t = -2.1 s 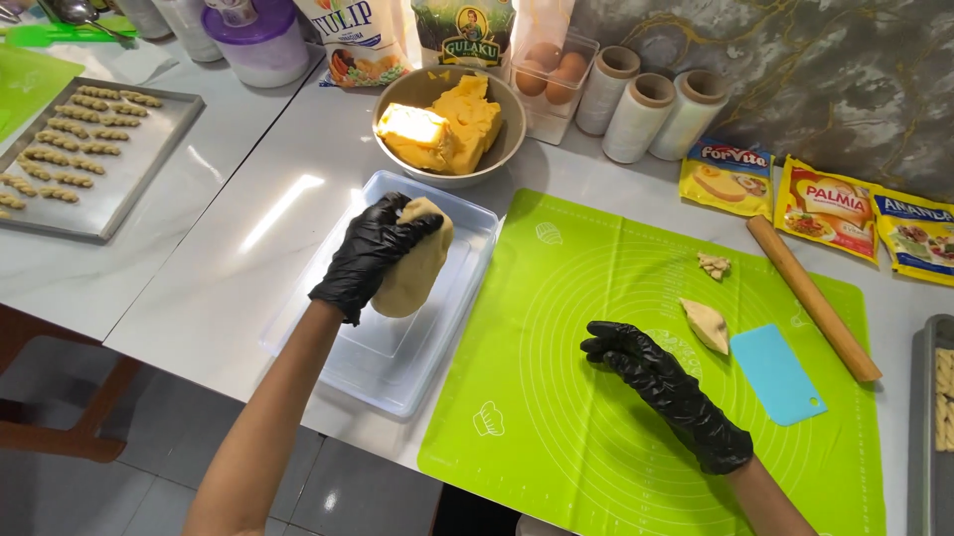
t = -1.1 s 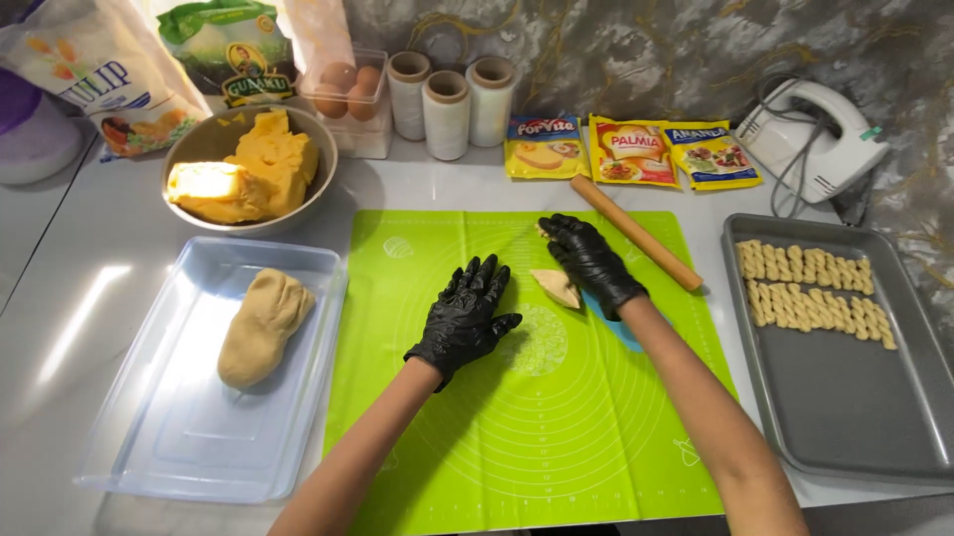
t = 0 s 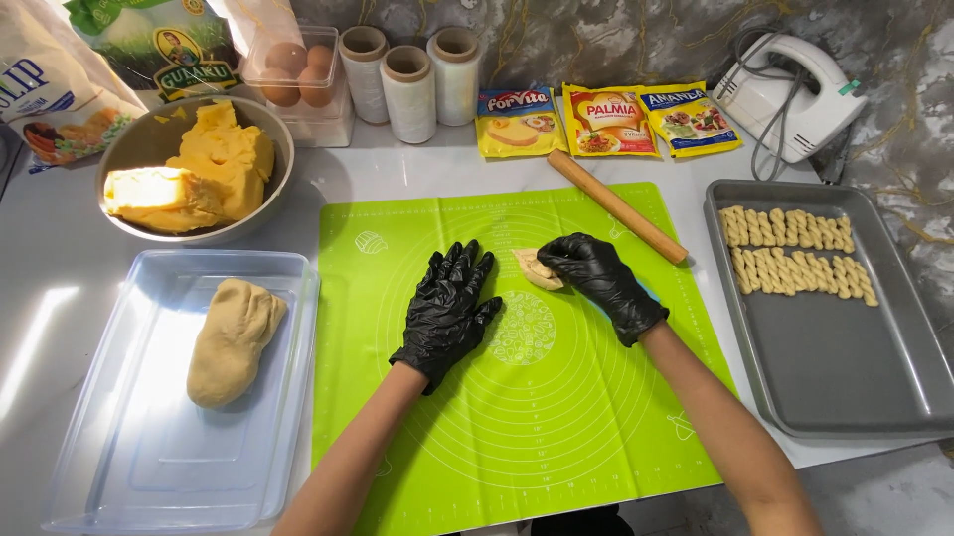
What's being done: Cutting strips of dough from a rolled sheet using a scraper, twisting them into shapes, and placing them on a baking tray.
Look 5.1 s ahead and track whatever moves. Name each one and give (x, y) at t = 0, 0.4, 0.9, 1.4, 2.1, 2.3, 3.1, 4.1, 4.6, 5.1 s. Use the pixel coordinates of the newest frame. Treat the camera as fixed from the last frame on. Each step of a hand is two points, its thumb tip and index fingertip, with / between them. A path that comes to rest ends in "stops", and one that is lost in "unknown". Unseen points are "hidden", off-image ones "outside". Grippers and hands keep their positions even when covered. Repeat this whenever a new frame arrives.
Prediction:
small dough piece: (538, 268) (536, 270) (502, 284) (479, 288) (496, 286) (505, 295) (511, 318) (509, 323) (512, 337) hidden
left hand: (496, 303)/(492, 258) (497, 302)/(493, 257) (502, 294)/(499, 263) (464, 284)/(472, 266) (490, 292)/(474, 242) (506, 308)/(494, 258) (493, 321)/(494, 293) (527, 347)/(497, 309) (496, 317)/(516, 300) (548, 297)/(549, 254)
right hand: (537, 259)/(541, 254) (527, 277)/(544, 262) (514, 291)/(514, 277) (499, 300)/(503, 266) (507, 295)/(504, 280) (530, 299)/(533, 266) (526, 327)/(520, 288) (518, 331)/(507, 303) (546, 298)/(536, 293) (563, 263)/(561, 252)

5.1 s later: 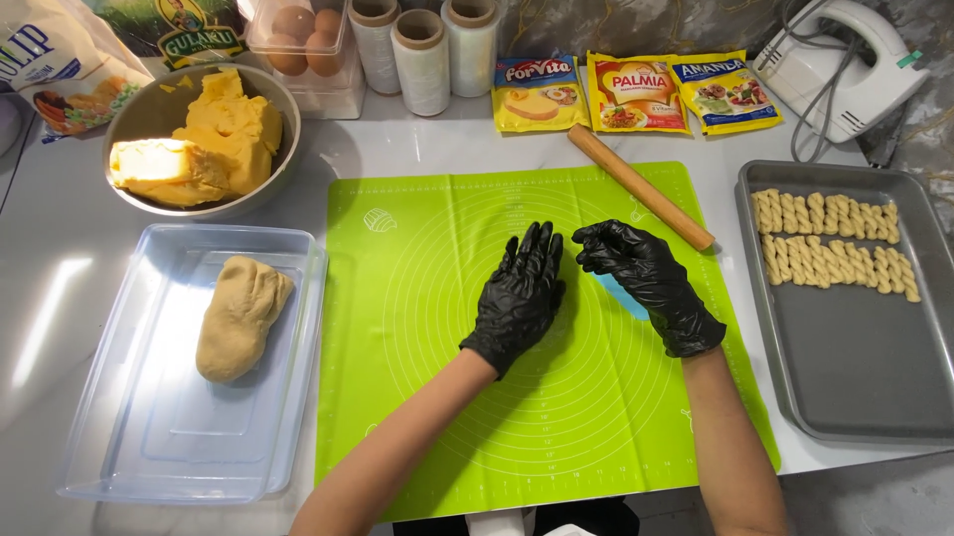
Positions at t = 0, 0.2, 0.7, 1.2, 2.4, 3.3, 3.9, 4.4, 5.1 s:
wooden rolling pin: (641, 188) (641, 188) (641, 188) (641, 188) (641, 188) (641, 188) (640, 186) (536, 230) (511, 303)
left hand: (557, 282)/(560, 237) (523, 289)/(525, 240) (561, 282)/(559, 233) (531, 322)/(542, 270) (524, 344)/(526, 276) (509, 327)/(510, 284) (507, 327)/(508, 277) (437, 255)/(425, 204) (478, 262)/(488, 208)
right hand: (574, 247)/(572, 235) (591, 249)/(583, 227) (616, 223)/(609, 213) (629, 216)/(615, 215) (591, 228)/(584, 225) (578, 231)/(578, 230) (655, 209)/(677, 188) (579, 253)/(582, 233) (527, 264)/(534, 220)

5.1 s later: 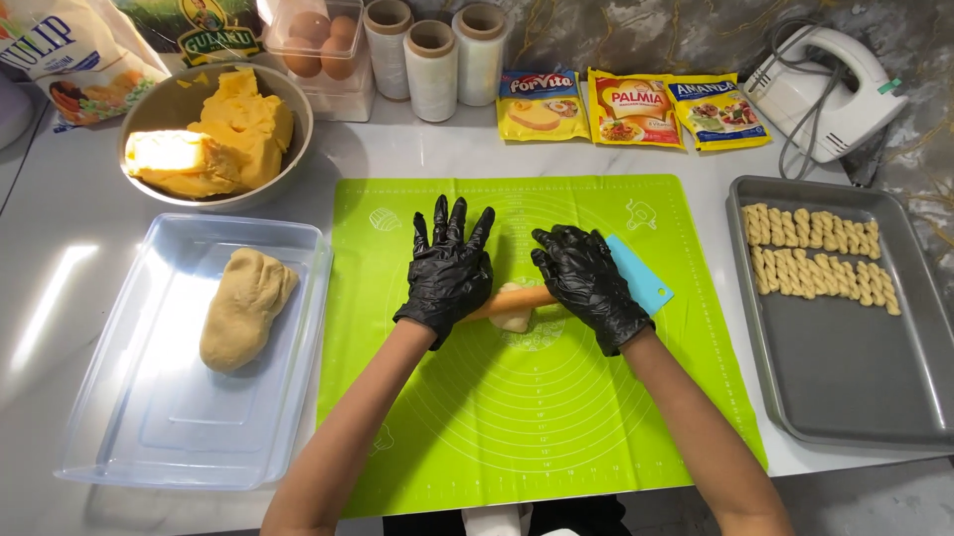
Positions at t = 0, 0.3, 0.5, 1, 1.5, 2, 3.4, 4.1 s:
wooden rolling pin: (511, 301) (497, 301) (494, 299) (492, 309) (497, 309) (504, 334) (506, 322) (507, 303)
left hand: (480, 262)/(492, 211) (492, 235)/(479, 192) (501, 232)/(478, 187) (491, 247)/(481, 203) (492, 244)/(481, 199) (488, 302)/(487, 258) (493, 261)/(488, 215) (489, 231)/(479, 183)
right hand: (528, 264)/(536, 222) (535, 258)/(516, 219) (529, 257)/(528, 217) (529, 270)/(534, 230) (535, 269)/(538, 225) (537, 323)/(547, 279) (548, 287)/(557, 242) (539, 245)/(557, 202)

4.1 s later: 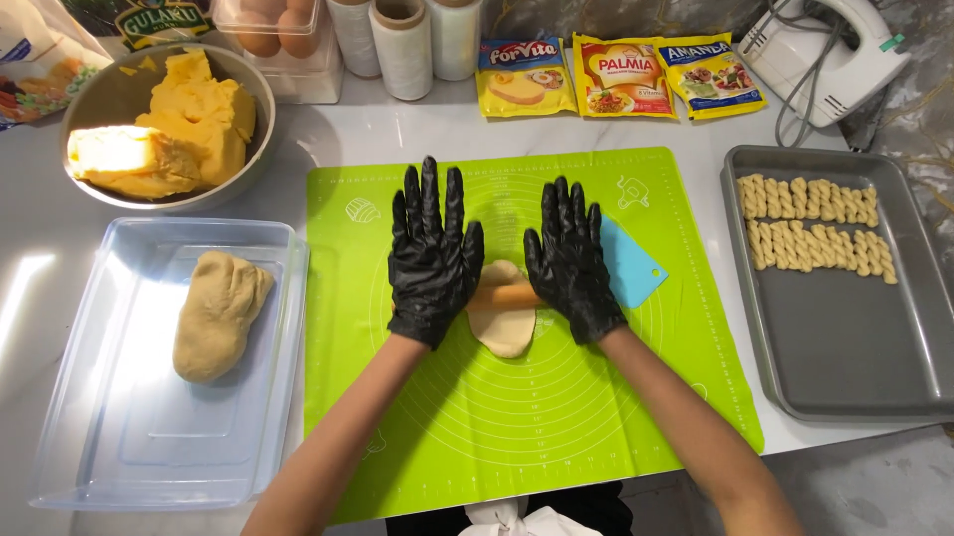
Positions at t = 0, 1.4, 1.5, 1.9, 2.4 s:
wooden rolling pin: (493, 298) (491, 271) (487, 260) (493, 277) (485, 246)
left hand: (472, 221)/(458, 170) (465, 208)/(452, 157) (460, 183)/(443, 134) (468, 229)/(452, 180) (462, 174)/(439, 127)
right hand: (526, 231)/(544, 185) (526, 222)/(532, 168) (541, 207)/(523, 160) (522, 239)/(532, 191) (518, 187)/(527, 135)

